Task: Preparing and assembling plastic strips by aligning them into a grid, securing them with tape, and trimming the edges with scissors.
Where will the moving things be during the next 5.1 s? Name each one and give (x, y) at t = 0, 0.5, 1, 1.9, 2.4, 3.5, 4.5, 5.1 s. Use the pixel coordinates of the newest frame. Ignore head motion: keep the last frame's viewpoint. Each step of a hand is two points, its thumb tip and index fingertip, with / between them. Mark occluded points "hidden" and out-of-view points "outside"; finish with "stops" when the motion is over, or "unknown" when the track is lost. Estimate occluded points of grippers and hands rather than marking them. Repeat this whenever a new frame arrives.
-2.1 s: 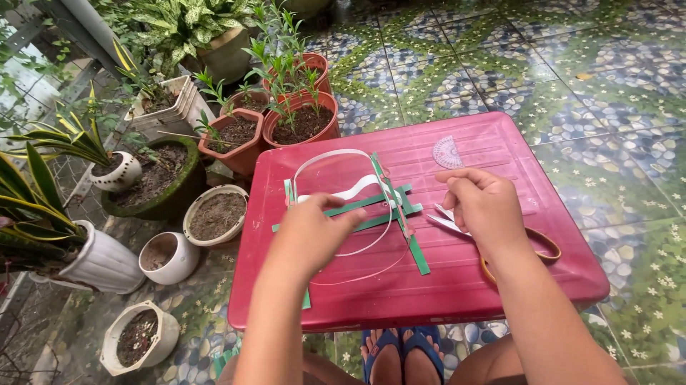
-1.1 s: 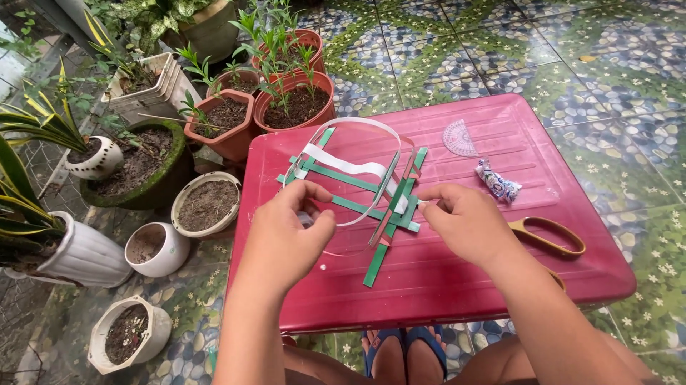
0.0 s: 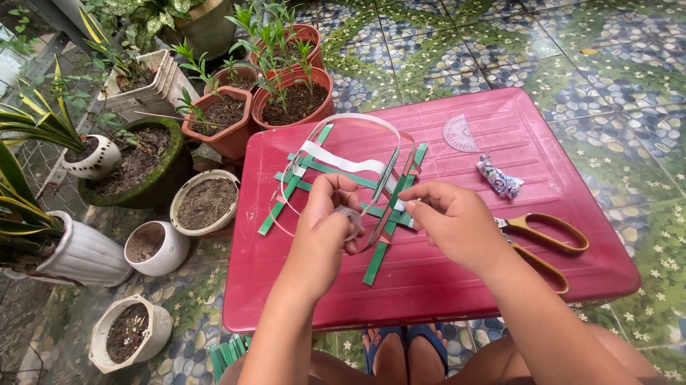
small roll of clear tape: (348, 222) (380, 195) (397, 203) (386, 213) (387, 216) (385, 216) (391, 212) (384, 213)
left hand: (350, 227)/(356, 193) (390, 218)/(369, 171) (409, 223)/(391, 184) (384, 203)/(383, 199) (389, 207)/(388, 204) (387, 209)/(382, 206) (387, 224)/(391, 195) (384, 209)/(385, 195)
right hand: (415, 209)/(401, 199) (404, 218)/(397, 181) (393, 217)/(390, 183) (378, 235)/(383, 195) (383, 234)/(382, 195) (382, 234)/(385, 198) (402, 214)/(391, 213) (382, 232)/(378, 195)

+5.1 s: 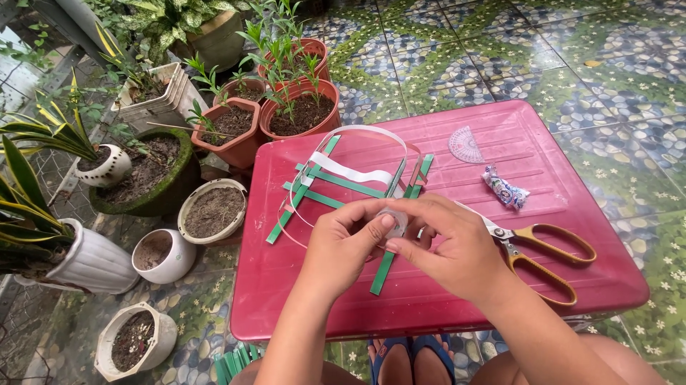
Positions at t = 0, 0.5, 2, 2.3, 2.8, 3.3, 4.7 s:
left hand: (391, 218)/(392, 204) (407, 221)/(401, 210) (394, 219)/(385, 210) (400, 223)/(386, 209) (403, 222)/(388, 204) (394, 220)/(392, 205) (390, 224)/(389, 212)
right hand: (390, 241)/(386, 204) (393, 239)/(392, 210) (387, 240)/(393, 209) (384, 242)/(387, 212) (392, 237)/(397, 207) (389, 241)/(390, 210) (386, 249)/(403, 245)

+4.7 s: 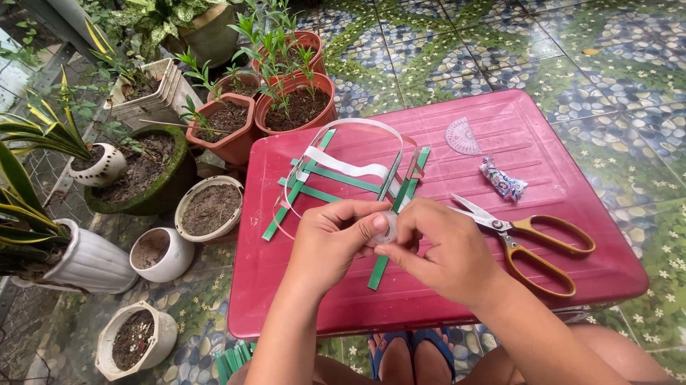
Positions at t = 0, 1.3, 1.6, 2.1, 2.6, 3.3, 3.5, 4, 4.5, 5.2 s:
small roll of clear tape: (384, 228) (385, 230) (386, 231) (386, 225) (389, 227) (402, 206) (402, 211) (394, 219) (392, 228) (402, 221)
left hand: (385, 218)/(385, 206) (387, 223)/(386, 209) (390, 224)/(388, 208) (387, 220)/(385, 204) (389, 220)/(388, 206) (388, 214)/(385, 207) (388, 215)/(384, 213) (381, 225)/(380, 234) (378, 232)/(375, 239) (378, 225)/(377, 234)
right hand: (382, 244)/(399, 239) (384, 248)/(403, 245) (390, 253)/(400, 221) (388, 249)/(400, 209) (393, 247)/(404, 217) (405, 207)/(403, 200) (407, 208)/(401, 204) (403, 216)/(393, 215) (395, 221)/(389, 223) (408, 218)/(402, 213)

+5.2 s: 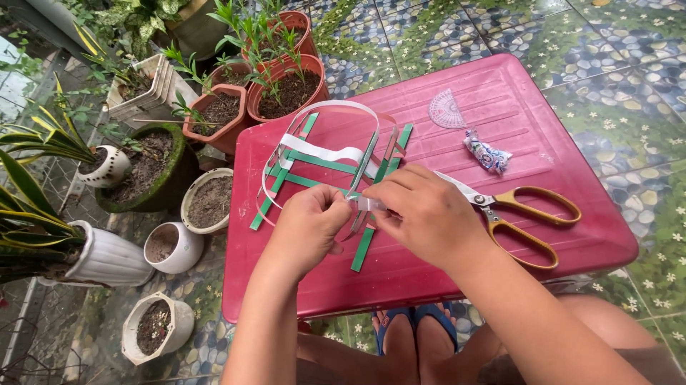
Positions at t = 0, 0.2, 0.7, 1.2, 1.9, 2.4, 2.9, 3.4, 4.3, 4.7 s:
small roll of clear tape: (371, 203) (374, 199) (368, 193) (365, 182) (335, 171) stops
left hand: (348, 209)/(348, 218) (344, 206)/(346, 213) (331, 204)/(338, 204) (325, 199)/(328, 200) (309, 179)/(313, 153) (326, 173)/(331, 156) (329, 176)/(334, 161) (328, 181)/(334, 170) (334, 183)/(338, 174) (332, 175)/(338, 166)
right hand: (375, 200)/(367, 196) (383, 198)/(373, 188) (384, 196)/(378, 187) (378, 184)/(374, 174) (342, 173)/(345, 167) (370, 167)/(373, 163) (372, 187)/(366, 190) (368, 191)/(361, 192) stops

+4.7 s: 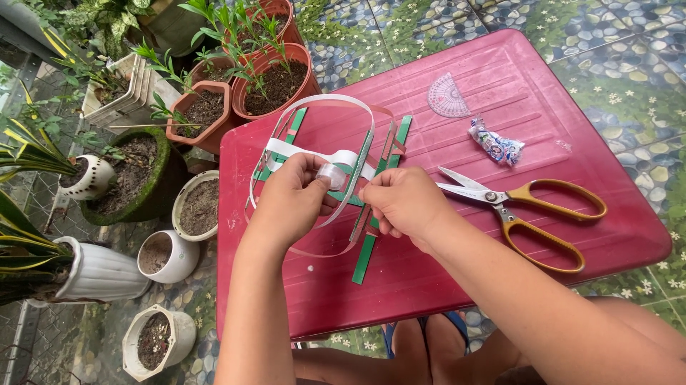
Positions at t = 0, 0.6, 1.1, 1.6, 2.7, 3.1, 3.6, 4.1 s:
small roll of clear tape: (331, 176) (326, 175) (326, 173) (327, 168) (332, 163) (334, 164) (335, 166) (353, 170)
left hand: (325, 181)/(331, 170) (320, 178)/(324, 167) (317, 176)/(322, 164) (320, 172)/(323, 155) (324, 166)/(327, 151) (324, 167)/(327, 152) (327, 171)/(330, 153) (345, 177)/(351, 157)
right hand: (367, 198)/(364, 199) (367, 199)/(365, 198) (365, 194)/(364, 197) (366, 193)/(364, 194) (366, 182)/(358, 187) (360, 179)/(361, 185) (354, 178)/(358, 187) (371, 182)/(367, 184)

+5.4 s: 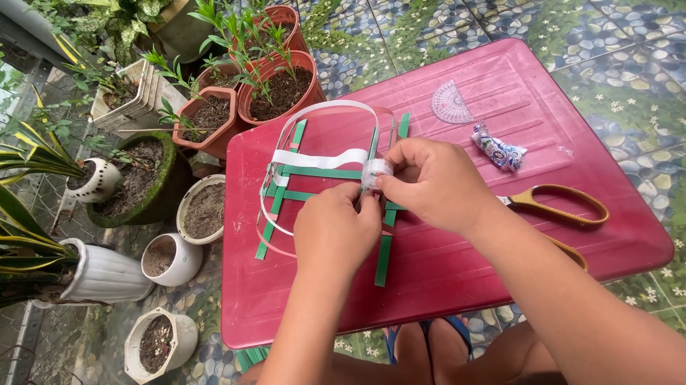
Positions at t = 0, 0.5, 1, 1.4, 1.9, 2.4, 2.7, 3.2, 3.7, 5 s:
small roll of clear tape: (377, 173) (374, 180) (374, 184) (370, 191) (369, 190) (369, 190) (368, 195) (376, 199) (377, 198) (364, 205)
left hand: (369, 200)/(368, 214) (365, 198)/(365, 218) (358, 200)/(362, 219) (352, 200)/(360, 218) (349, 203)/(357, 221) (353, 194)/(362, 193) (348, 186)/(355, 194) (350, 185)/(350, 195) (351, 187)/(354, 194) (342, 186)/(346, 197)
right hand: (384, 181)/(384, 176) (374, 187)/(376, 177) (381, 190)/(368, 164) (379, 194)/(362, 180) (382, 198)/(363, 184) (382, 203)/(375, 180) (379, 207)/(371, 185) (386, 211)/(374, 192) (387, 207)/(374, 184) (370, 214)/(368, 192)

